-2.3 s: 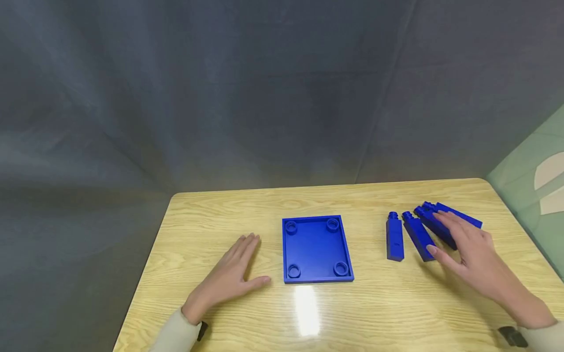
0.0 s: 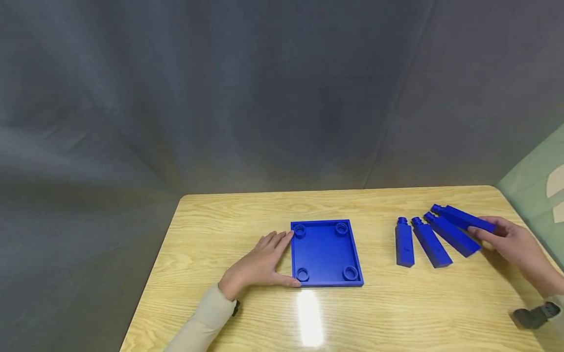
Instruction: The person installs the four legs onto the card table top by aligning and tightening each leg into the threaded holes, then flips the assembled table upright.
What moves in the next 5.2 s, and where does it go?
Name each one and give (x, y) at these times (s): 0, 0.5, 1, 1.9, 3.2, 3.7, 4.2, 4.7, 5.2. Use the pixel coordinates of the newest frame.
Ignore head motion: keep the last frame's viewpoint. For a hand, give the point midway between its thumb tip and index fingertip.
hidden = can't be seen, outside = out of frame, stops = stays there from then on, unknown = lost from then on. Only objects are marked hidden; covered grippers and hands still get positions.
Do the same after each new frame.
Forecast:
blue square table leg: (466, 220) (475, 214) (456, 212) (417, 210) (337, 214) (321, 214) (310, 215) (304, 218) (299, 220)
right hand: (478, 229) (488, 222) unknown

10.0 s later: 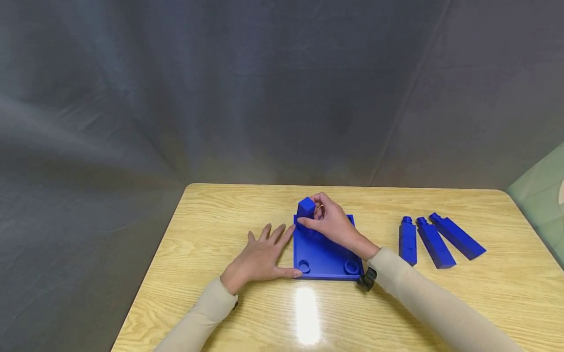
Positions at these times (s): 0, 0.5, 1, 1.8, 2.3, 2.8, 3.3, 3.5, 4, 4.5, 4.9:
right hand: (310, 214) (310, 215) (311, 216) (309, 215) (311, 216) (308, 214) (310, 216) (309, 215) (311, 215) (316, 214) (330, 213)

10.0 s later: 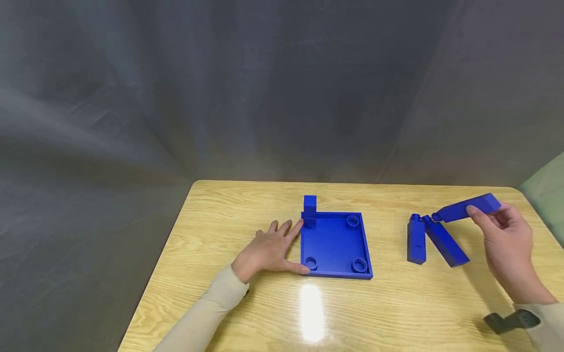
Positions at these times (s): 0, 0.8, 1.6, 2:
blue square table leg: (467, 208) (419, 198) (378, 203) hidden
right hand: (483, 208) (433, 197) (390, 203) unknown

